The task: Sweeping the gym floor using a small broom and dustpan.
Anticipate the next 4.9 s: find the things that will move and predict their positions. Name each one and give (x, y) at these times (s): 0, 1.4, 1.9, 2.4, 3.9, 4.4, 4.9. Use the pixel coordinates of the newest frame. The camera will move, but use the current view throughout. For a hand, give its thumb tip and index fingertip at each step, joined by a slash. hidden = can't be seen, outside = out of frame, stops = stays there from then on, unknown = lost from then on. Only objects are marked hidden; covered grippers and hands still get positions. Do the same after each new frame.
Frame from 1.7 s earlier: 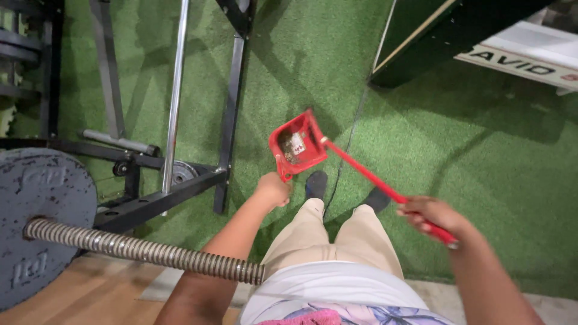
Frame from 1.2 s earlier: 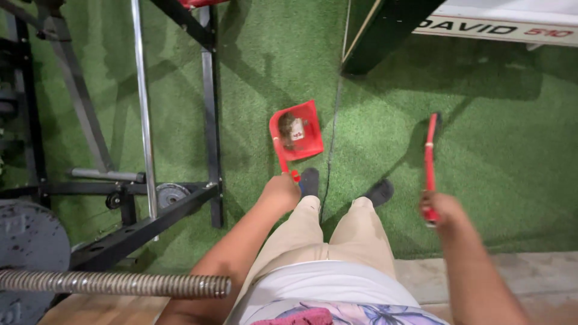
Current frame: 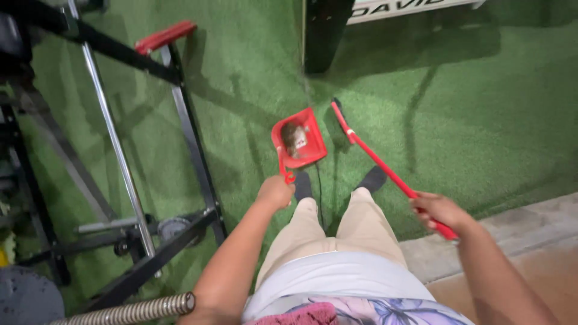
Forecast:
red long-handled dustpan: (298, 141) (435, 107) (432, 105) (433, 101) (412, 85) (388, 88) (387, 89)
small red broom: (384, 168) (454, 172) (531, 137) (528, 131) (481, 128) (474, 90) (476, 110)
left hand: (292, 186)/(287, 189) (427, 141)/(416, 145) (428, 140)/(415, 142) (413, 129)/(400, 133) (405, 109)/(390, 112) (375, 120)/(369, 123) (383, 115)/(372, 120)
right hand: (412, 201)/(410, 202) (467, 209)/(461, 207) (521, 178)/(520, 179) (567, 176)/(557, 170) (520, 162)/(506, 154) (478, 126)/(476, 127) (523, 147)/(509, 133)

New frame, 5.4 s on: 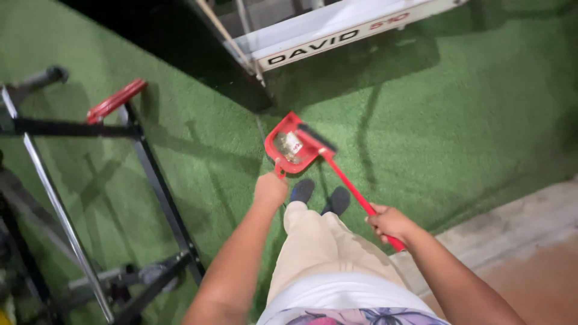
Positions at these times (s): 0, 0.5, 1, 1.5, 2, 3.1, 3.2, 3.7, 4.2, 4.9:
red long-handled dustpan: (290, 146) (325, 158) (360, 167) (359, 166) (350, 162) (434, 116) (440, 110) (442, 111) stops
small red broom: (349, 185) (441, 223) (361, 237) (438, 267) (394, 240) (442, 187) (430, 179) (532, 185) (522, 177) (494, 163)
left hand: (281, 178)/(278, 182) (294, 188)/(288, 189) (336, 192)/(326, 192) (331, 192)/(323, 201) (314, 198)/(308, 197) (416, 130)/(403, 133) (421, 127)/(408, 136) (420, 127)/(411, 129) (422, 129)/(410, 135) (398, 121)/(386, 125)
right hand: (369, 222)/(371, 207) (435, 266)/(433, 263) (344, 269)/(344, 267) (424, 295)/(424, 296) (402, 285)/(398, 268) (429, 222)/(426, 220) (429, 215)/(429, 205) (513, 214)/(512, 212) (544, 227)/(533, 213) (518, 209)/(506, 194)

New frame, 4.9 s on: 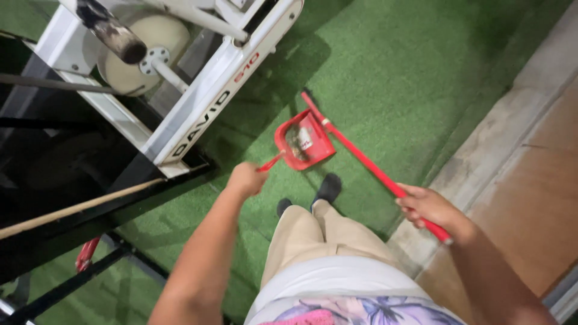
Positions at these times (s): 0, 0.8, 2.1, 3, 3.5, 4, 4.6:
red long-handled dustpan: (303, 142) (273, 105) (280, 77) (341, 29) (340, 26) (343, 21) (345, 24)
small red broom: (368, 164) (357, 126) (375, 78) (422, 45) (454, 8) (470, 14) (431, 43)
left hand: (265, 176)/(260, 183) (254, 142)/(245, 146) (257, 104)/(254, 112) (331, 54)/(333, 61) (333, 60)/(333, 70) (334, 56)/(333, 64) (338, 64)/(333, 74)
right hand: (400, 202)/(395, 185) (357, 163)/(355, 164) (409, 110)/(406, 101) (466, 71)/(454, 66) (458, 52)/(456, 49) (512, 49)/(504, 49) (470, 64)/(457, 63)

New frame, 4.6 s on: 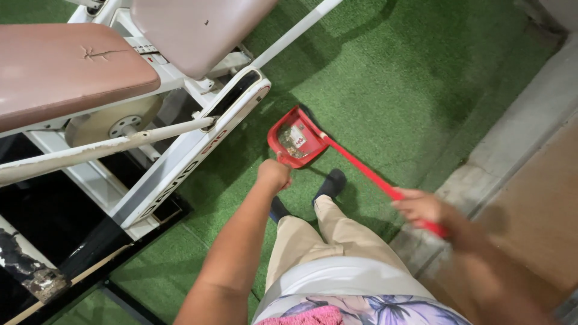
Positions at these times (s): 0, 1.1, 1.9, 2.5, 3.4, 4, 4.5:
red long-handled dustpan: (296, 139) (329, 125) (384, 56) (386, 46) (403, 43) outside outside
small red broom: (368, 172) (438, 147) (446, 125) (483, 122) (515, 91) outside (571, 67)
left hand: (289, 174)/(283, 185) (279, 157)/(278, 168) (356, 89)/(347, 100) (361, 78)/(353, 89) (357, 73)/(353, 80) (454, 27)/(444, 38) (487, 32)/(477, 38)
right hand: (395, 206)/(390, 192) (440, 188)/(439, 182) (429, 158)/(427, 160) (467, 160)/(464, 162) (487, 126)/(490, 124) (566, 103)/(561, 100) outside/(576, 104)

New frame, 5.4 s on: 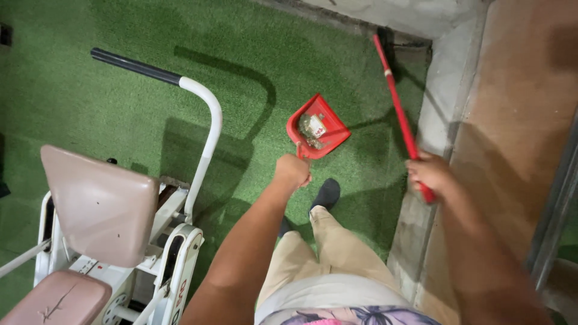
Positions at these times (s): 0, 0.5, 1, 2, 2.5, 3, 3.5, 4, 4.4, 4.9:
red long-handled dustpan: (316, 128) (312, 131) (276, 93) (257, 80) (256, 77) (249, 84) (223, 154) (220, 178) (205, 208) (198, 231)
small red broom: (401, 116) (375, 158) (385, 89) (312, 107) (328, 39) (320, 22) (301, 13) (275, 155) (271, 81) (244, 178)
left hand: (308, 160)/(306, 177) (298, 175)/(293, 179) (260, 132)/(260, 145) (253, 128)/(250, 131) (257, 122)/(254, 130) (254, 145)/(257, 155) (243, 207)/(250, 217) (237, 214)/(244, 225) (225, 259)/(233, 262) (218, 257)/(229, 265)
right hand: (407, 165)/(407, 160) (407, 204)/(401, 191) (399, 128)/(401, 128) (329, 144)/(333, 127) (352, 80)/(352, 75) (367, 40)/(360, 23) (336, 25)/(340, 23) (312, 152)/(306, 148) (298, 87)/(300, 86) (273, 176)/(269, 161)

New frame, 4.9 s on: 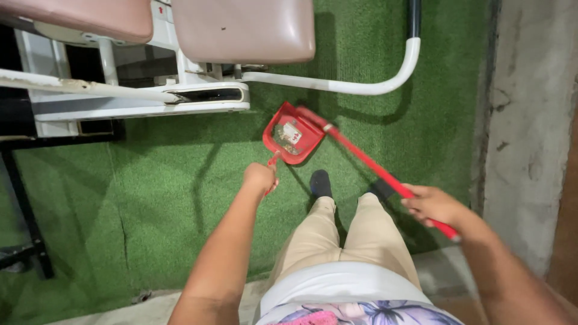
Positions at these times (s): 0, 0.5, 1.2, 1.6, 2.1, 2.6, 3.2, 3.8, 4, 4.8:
red long-handled dustpan: (293, 135) (288, 140) (378, 155) (478, 129) outside outside outside outside outside outside
small red broom: (375, 167) (345, 165) (439, 176) (549, 141) outside outside outside outside outside outside
left hand: (275, 166)/(275, 181) (271, 175)/(270, 190) (356, 172)/(353, 182) (446, 142)/(447, 152) (533, 90)/(531, 100) outside outside outside outside outside
right hand: (405, 203)/(402, 185) (364, 197)/(360, 186) (454, 195)/(455, 202) (558, 175)/(561, 180) outside outside outside outside outside outside

